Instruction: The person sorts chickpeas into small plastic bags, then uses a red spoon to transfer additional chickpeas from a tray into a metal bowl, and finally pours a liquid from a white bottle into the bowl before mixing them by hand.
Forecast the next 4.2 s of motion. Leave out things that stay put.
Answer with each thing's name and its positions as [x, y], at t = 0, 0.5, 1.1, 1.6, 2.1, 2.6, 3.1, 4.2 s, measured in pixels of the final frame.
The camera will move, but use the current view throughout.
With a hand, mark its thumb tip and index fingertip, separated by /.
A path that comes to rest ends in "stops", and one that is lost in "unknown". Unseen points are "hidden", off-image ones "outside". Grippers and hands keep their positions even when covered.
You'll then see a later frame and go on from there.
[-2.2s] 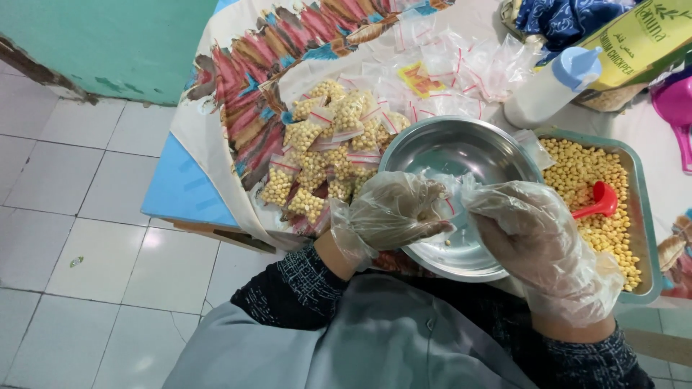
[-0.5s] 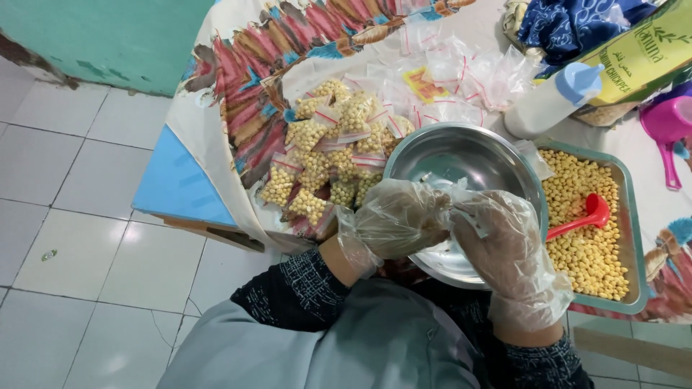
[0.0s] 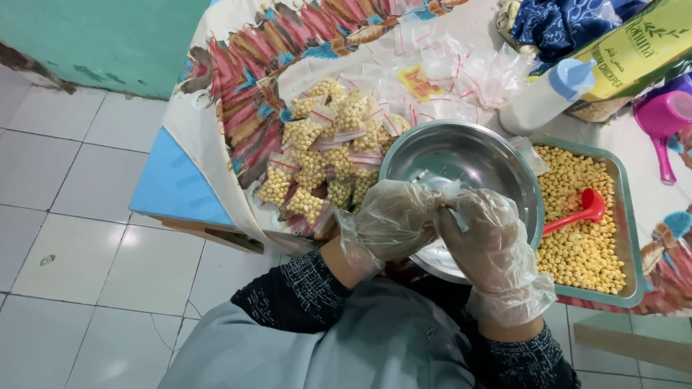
small zip bag of chickpeas: [435, 212] [437, 218] [438, 211] [440, 215] [438, 214] [436, 220] [453, 227] [469, 235]
left hand: [447, 221]/[435, 205] [447, 235]/[439, 207] [450, 224]/[444, 200] [455, 235]/[438, 196] [437, 221]/[428, 185] [445, 234]/[441, 205] [473, 239]/[456, 216] [489, 245]/[480, 214]
right hand: [435, 204]/[445, 203] [460, 211]/[465, 214] [478, 226]/[476, 205] [453, 231]/[446, 218] [450, 224]/[454, 207] [462, 224]/[460, 213] [447, 238]/[448, 220] [448, 254]/[458, 236]

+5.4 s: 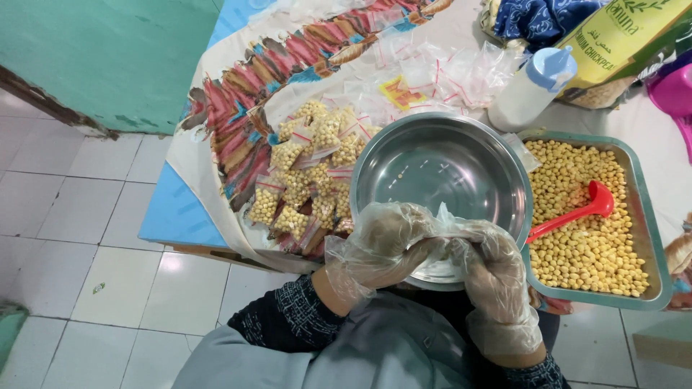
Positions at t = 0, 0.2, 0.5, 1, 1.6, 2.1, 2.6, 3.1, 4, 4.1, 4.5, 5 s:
left hand: [444, 240]/[441, 239] [445, 239]/[445, 240] [439, 236]/[438, 237] [440, 237]/[438, 246] [431, 241]/[429, 250] [448, 249]/[442, 247] [446, 247]/[435, 248] [439, 236]/[435, 243] [457, 250]/[444, 245] [448, 252]/[440, 254] [454, 252]/[439, 252] [444, 251]/[434, 257]
right hand: [451, 237]/[455, 233] [453, 240]/[461, 235] [449, 241]/[461, 238] [436, 244]/[449, 237] [445, 251]/[445, 251] [446, 244]/[440, 240] [440, 240]/[436, 230] [439, 243]/[440, 236] [437, 242]/[434, 226] [436, 245]/[432, 229] [433, 242]/[434, 226] [432, 240]/[432, 226]

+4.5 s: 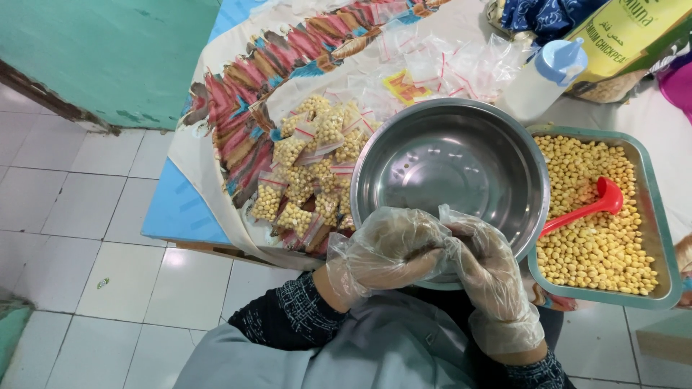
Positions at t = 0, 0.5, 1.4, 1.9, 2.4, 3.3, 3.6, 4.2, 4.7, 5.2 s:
left hand: [461, 250]/[446, 250] [451, 249]/[440, 255] [439, 241]/[434, 246] [438, 237]/[438, 239] [436, 238]/[436, 245] [434, 234]/[430, 246] [430, 236]/[425, 242] [442, 276]/[443, 244] [440, 286]/[436, 256] [429, 263]/[431, 252]
right hand: [439, 239]/[440, 223] [438, 237]/[438, 223] [448, 247]/[451, 224] [443, 241]/[447, 234] [450, 240]/[453, 240] [440, 240]/[442, 235] [450, 233]/[449, 233] [463, 263]/[460, 253] [473, 263]/[471, 252] [462, 273]/[463, 254]

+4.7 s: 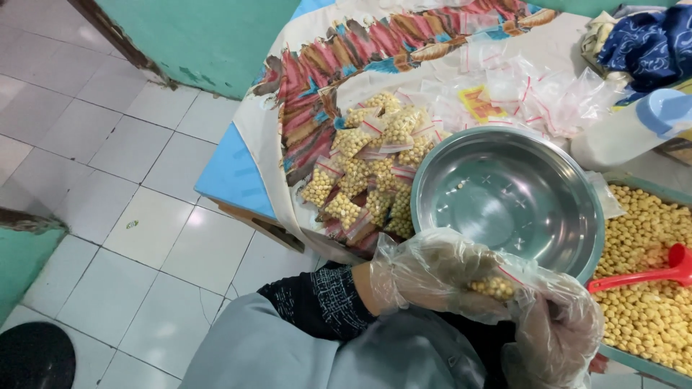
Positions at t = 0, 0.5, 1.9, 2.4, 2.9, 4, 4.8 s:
small zip bag of chickpeas: [495, 284] [497, 285] [395, 172] [358, 144] [367, 153] stops
left hand: [496, 312]/[494, 280] [491, 286]/[494, 275] [346, 200]/[352, 185] [336, 171]/[332, 153] [419, 244]/[430, 220] [495, 244]/[505, 231] [487, 241]/[496, 234]
right hand: [524, 294]/[524, 283] [510, 302]/[515, 283] [429, 180]/[429, 186] [375, 164]/[371, 152] [446, 264]/[434, 241] [465, 289]/[465, 273] [589, 295]/[589, 273]

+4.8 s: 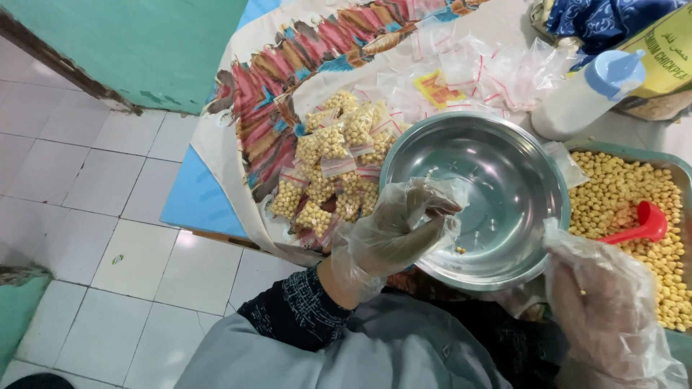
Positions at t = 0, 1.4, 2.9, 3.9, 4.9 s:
red plastic spoon: [634, 231] outside outside [486, 228] outside
left hand: [447, 223]/[456, 215] [602, 234]/[635, 198] [622, 251]/[646, 212] [440, 232]/[455, 170] [552, 275]/[565, 243]
right hand: [553, 263]/[550, 242] outside outside [474, 251]/[478, 238] [682, 319]/[683, 307]

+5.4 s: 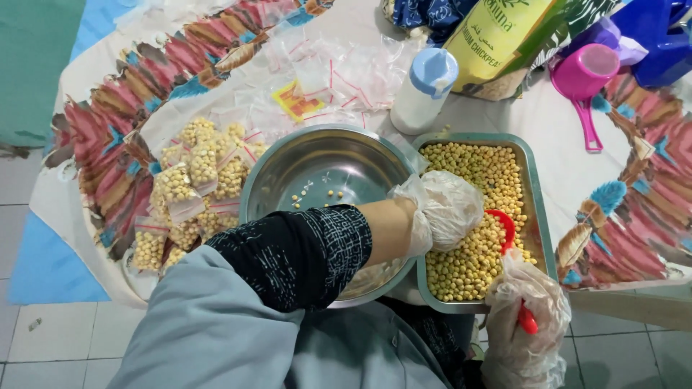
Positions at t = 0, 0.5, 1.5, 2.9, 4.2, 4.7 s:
red plastic spoon: [512, 265] [526, 268] [528, 262] [504, 299] [510, 274] [527, 274]
left hand: [455, 229]/[453, 221] [463, 237]/[479, 198] [457, 230]/[486, 173] [391, 268]/[413, 231] [459, 239]/[477, 202] [471, 249]/[502, 181]
right hand: [507, 285]/[500, 288] [562, 276]/[537, 279] [583, 278]/[571, 290] [533, 360]/[531, 346] [515, 286]/[504, 277] [564, 288]/[542, 284]

